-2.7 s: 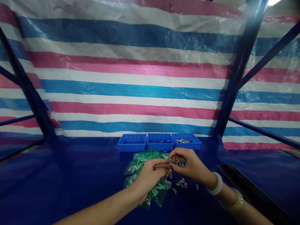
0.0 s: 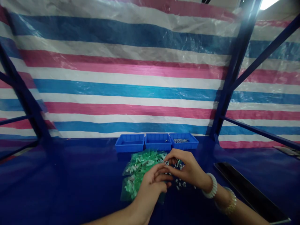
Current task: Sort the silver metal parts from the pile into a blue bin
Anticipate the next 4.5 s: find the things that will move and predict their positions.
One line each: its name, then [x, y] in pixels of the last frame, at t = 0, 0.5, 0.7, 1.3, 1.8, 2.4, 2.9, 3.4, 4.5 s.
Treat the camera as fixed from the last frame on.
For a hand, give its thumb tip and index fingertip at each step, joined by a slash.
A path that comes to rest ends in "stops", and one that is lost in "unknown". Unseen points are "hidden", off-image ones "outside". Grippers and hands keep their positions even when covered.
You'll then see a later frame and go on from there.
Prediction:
small silver metal part: [167, 163] [175, 144] [183, 133] hidden hidden hidden hidden hidden hidden
small silver metal part: hidden hidden hidden hidden [168, 159] [168, 155] [178, 140] hidden hidden
small silver metal part: hidden hidden hidden hidden hidden hidden hidden [168, 168] [165, 158]
left hand: [165, 191]/[170, 166] [162, 180]/[169, 157] [162, 178]/[170, 159] [162, 177]/[167, 160] [165, 183]/[169, 160] [162, 176]/[168, 154] [158, 169]/[164, 151] [157, 168]/[162, 152] [164, 156]/[165, 157]
right hand: [166, 166]/[165, 164] [174, 146]/[176, 143] [182, 136]/[183, 133] [174, 175]/[172, 172] [167, 161]/[166, 160] [166, 159]/[167, 154] [178, 141]/[175, 139] [167, 173]/[165, 169] [168, 156]/[166, 158]

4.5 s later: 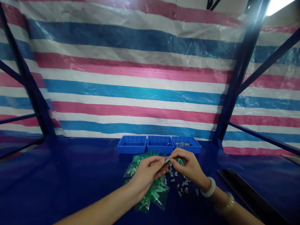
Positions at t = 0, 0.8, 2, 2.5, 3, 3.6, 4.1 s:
small silver metal part: hidden hidden hidden [167, 164] [165, 165] [167, 157] hidden
left hand: [166, 159]/[167, 160] [166, 171]/[167, 162] [159, 166]/[165, 155] [159, 165]/[164, 155] [167, 186]/[173, 172] [159, 179]/[166, 158] [154, 166]/[162, 152]
right hand: [170, 159]/[169, 161] [170, 168]/[167, 166] [167, 172]/[168, 169] [170, 163]/[170, 165] [168, 166]/[167, 165] [169, 161]/[168, 158] [181, 140]/[180, 138]

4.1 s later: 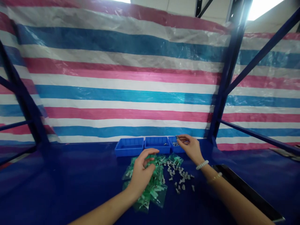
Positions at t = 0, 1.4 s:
right hand: [177, 140]/[176, 138] [167, 159]/[162, 160]

